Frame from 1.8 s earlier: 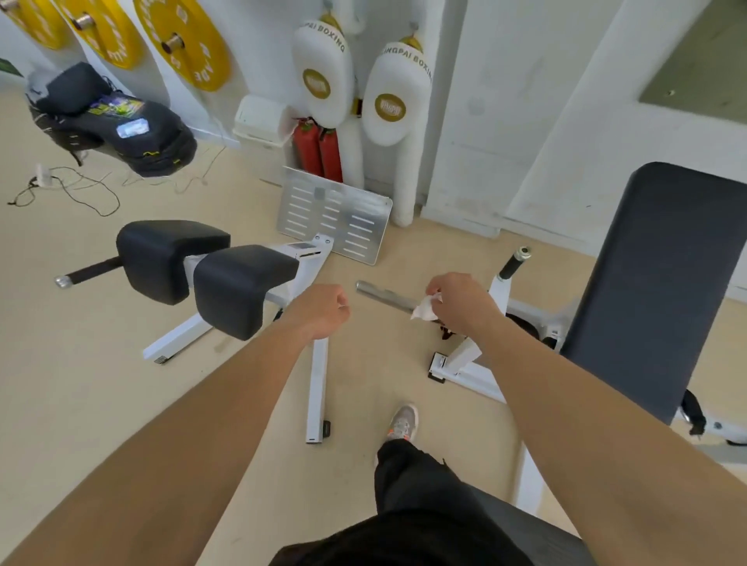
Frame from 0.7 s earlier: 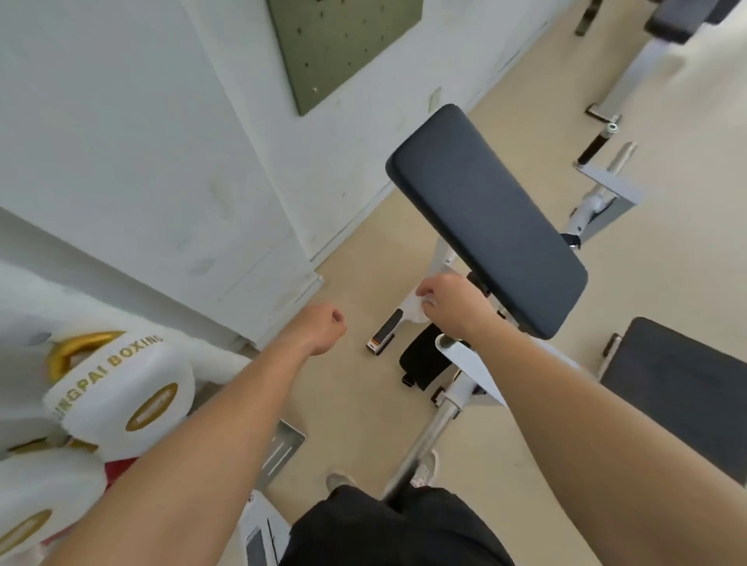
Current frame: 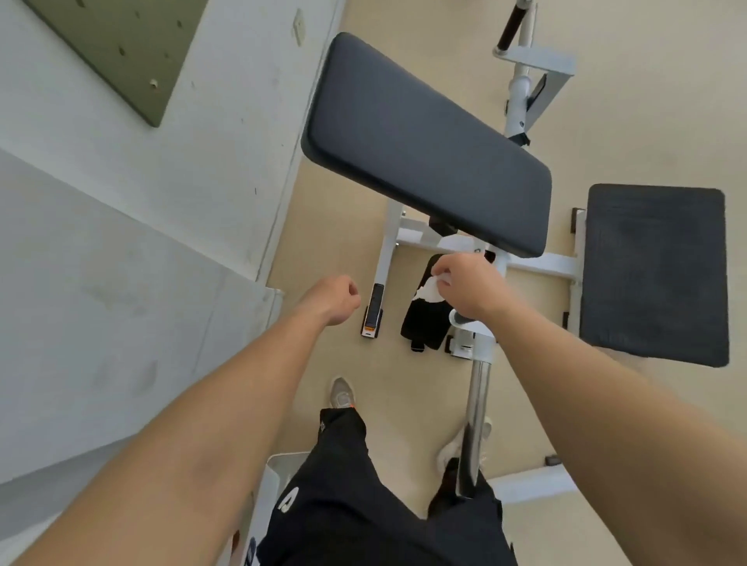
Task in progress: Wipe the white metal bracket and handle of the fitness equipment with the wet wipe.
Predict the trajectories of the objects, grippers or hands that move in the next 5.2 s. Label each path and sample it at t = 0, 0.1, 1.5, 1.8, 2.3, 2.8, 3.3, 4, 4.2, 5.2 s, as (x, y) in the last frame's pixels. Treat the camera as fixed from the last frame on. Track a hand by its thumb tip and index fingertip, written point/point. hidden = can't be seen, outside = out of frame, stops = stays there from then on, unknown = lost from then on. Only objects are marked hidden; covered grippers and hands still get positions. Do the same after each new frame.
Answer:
white wet wipe: (430, 291) (414, 286) (370, 300) (375, 297) (373, 290) (373, 303) (372, 313) (371, 297) (369, 296) (378, 260)
left hand: (356, 295)/(356, 294) (352, 290)/(352, 290) (353, 292)/(354, 287) (360, 301)/(362, 297) (358, 296)/(361, 291) (353, 305)/(356, 301) (352, 310)/(353, 305) (352, 306)/(354, 300) (352, 304)/(354, 299) (363, 274)/(363, 265)
right hand: (446, 273)/(434, 270) (428, 270)/(419, 266) (377, 297)/(373, 293) (380, 296)/(376, 296) (374, 293)/(377, 290) (371, 317)/(375, 300) (370, 333)/(375, 312) (365, 318)/(371, 299) (365, 302)/(376, 285) (374, 264)/(384, 251)

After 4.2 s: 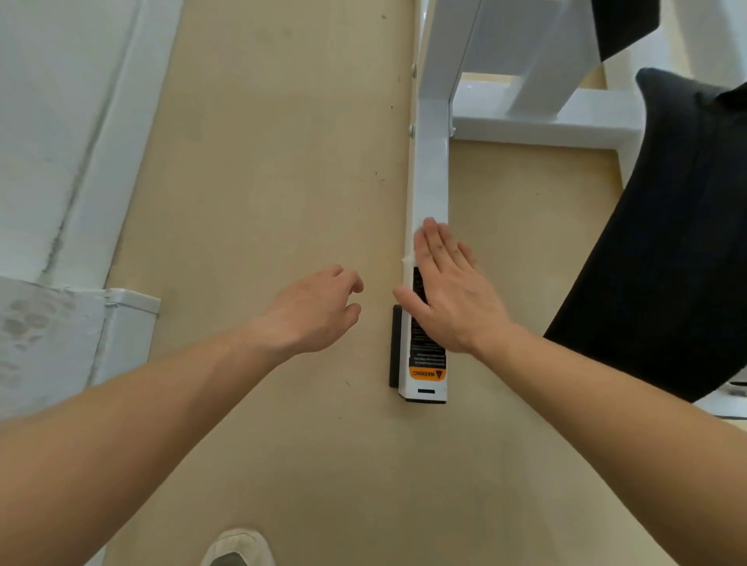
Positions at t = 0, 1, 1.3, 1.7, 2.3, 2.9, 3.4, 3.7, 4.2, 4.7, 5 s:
white wet wipe: (407, 264) (412, 162) (414, 140) (421, 213) (441, 251) (440, 193) (456, 70) outside outside outside outside
left hand: (357, 300)/(358, 285) (375, 204)/(372, 182) (382, 199)/(379, 179) (379, 201)/(383, 178) (440, 264)/(428, 229) (406, 176)/(409, 174) (431, 54)/(447, 41) outside outside outside outside
right hand: (400, 284)/(423, 229) (405, 171)/(426, 134) (407, 148)/(428, 116) (410, 233)/(428, 181) (447, 249)/(443, 239) (477, 186)/(463, 180) (461, 41)/(465, 27) outside outside outside outside

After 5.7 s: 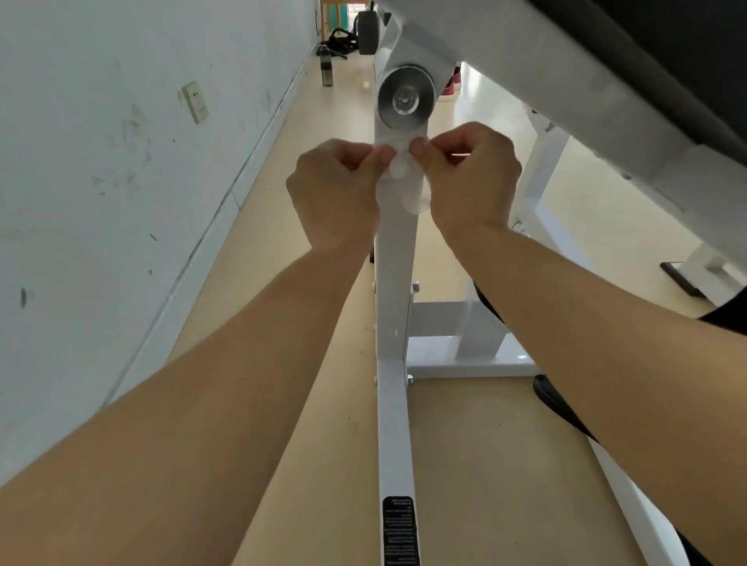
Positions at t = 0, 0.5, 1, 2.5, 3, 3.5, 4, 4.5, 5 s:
white wet wipe: (405, 179) (397, 284) (397, 224) (390, 362) (396, 457) (419, 425) (421, 321) (415, 319) (412, 340)
left hand: (385, 138)/(375, 144) (384, 258)/(377, 261) (381, 194)/(376, 200) (380, 358)/(376, 357) (393, 435)/(383, 438) (415, 408)/(420, 400) (372, 360)/(378, 360) (344, 363)/(356, 362) (336, 376)/(347, 375)
right hand: (415, 134)/(426, 145) (401, 255)/(413, 262) (402, 197)/(419, 203) (398, 353)/(410, 353) (397, 447)/(414, 446) (416, 409)/(419, 405) (426, 318)/(429, 314) (419, 322)/(414, 323) (417, 338)/(410, 336)

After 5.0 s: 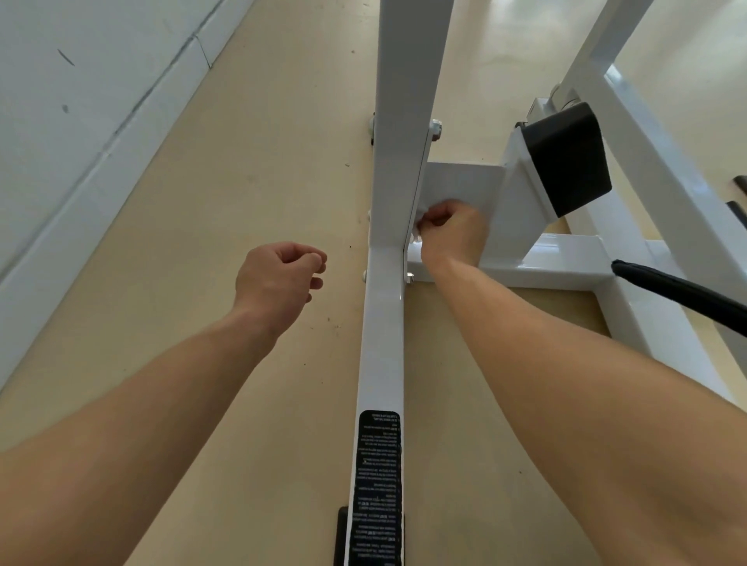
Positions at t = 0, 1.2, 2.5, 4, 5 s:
white wet wipe: (418, 224) (474, 210) (483, 204) (517, 176) (486, 255)
left hand: (308, 256)/(324, 256) (471, 205)/(473, 202) (468, 191)/(466, 196) (517, 171)/(505, 170) (487, 250)/(473, 247)
right hand: (425, 222)/(417, 216) (505, 226)/(497, 208) (550, 251)/(527, 244) (547, 255)/(525, 247) (508, 286)/(500, 247)

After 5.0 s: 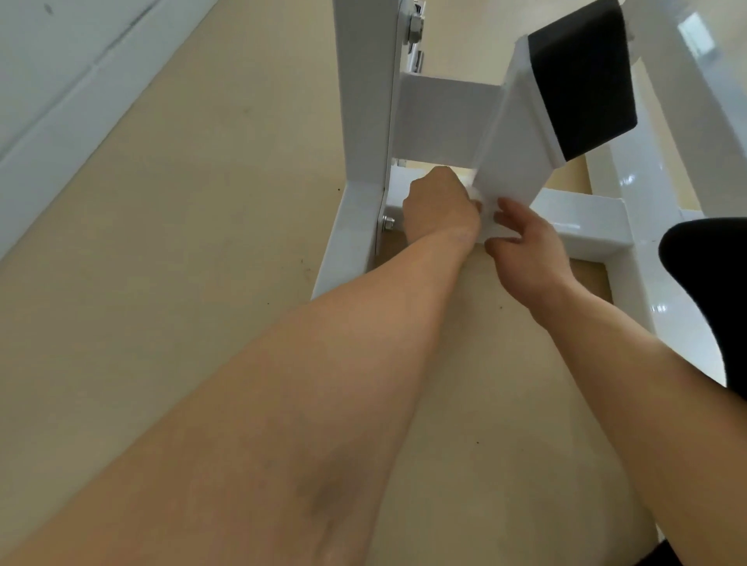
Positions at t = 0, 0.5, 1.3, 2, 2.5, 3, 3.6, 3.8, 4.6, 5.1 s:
white wet wipe: (479, 204) (498, 183) (516, 127) (530, 175) (439, 205) (400, 203) (453, 217) (489, 223) (463, 226) (444, 223)
left hand: (480, 199)/(466, 194) (406, 212)/(416, 213) (344, 185)/(352, 185) (345, 198)/(355, 200) (349, 221)/(361, 220) (333, 222)/(341, 221) (365, 221)/(376, 221) (368, 215)/(380, 219) (349, 218)/(359, 220) (311, 222)/(316, 224)
right hand: (496, 241)/(496, 196) (493, 186)/(511, 171) (520, 134)/(539, 133) (539, 165)/(544, 163) (456, 213)/(440, 201) (416, 243)/(405, 188) (471, 266)/(462, 220) (500, 272)/(498, 227) (487, 238)/(472, 230) (467, 228)/(453, 219)

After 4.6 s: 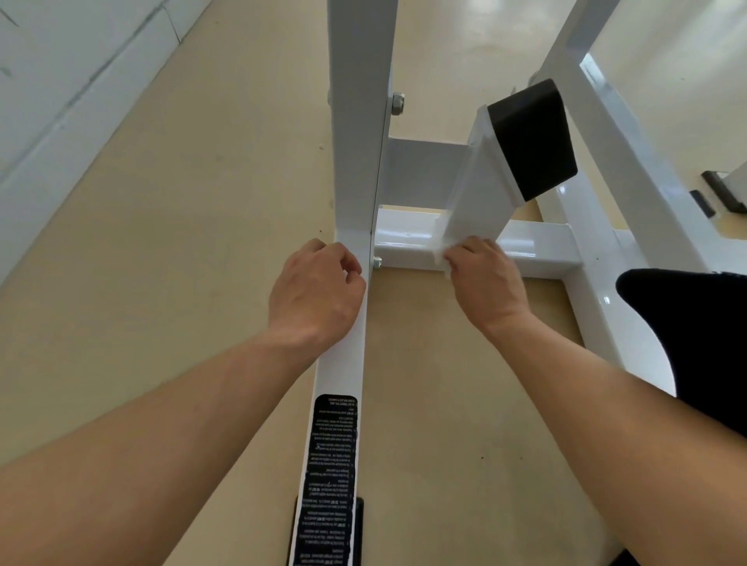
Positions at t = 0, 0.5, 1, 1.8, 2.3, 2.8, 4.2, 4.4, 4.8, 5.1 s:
white wet wipe: (444, 259) (427, 259) (307, 339) (317, 322) (323, 316) (306, 325) (621, 365) outside outside outside
black padded belt: (698, 338) (698, 338) (698, 338) (698, 338) (698, 338) (698, 338) (698, 338) (698, 338) (698, 338) outside
left hand: (348, 265)/(356, 265) (315, 274)/(318, 274) (239, 341)/(244, 332) (322, 311)/(328, 325) (312, 311)/(325, 311) (314, 328)/(315, 358) (516, 318)/(518, 310) (667, 327)/(655, 318) (735, 375)/(724, 364) outside
right hand: (466, 269)/(452, 262) (449, 262)/(435, 254) (311, 390)/(310, 345) (331, 360)/(322, 295) (356, 311)/(346, 281) (355, 308)/(345, 277) (619, 344)/(626, 311) outside outside outside

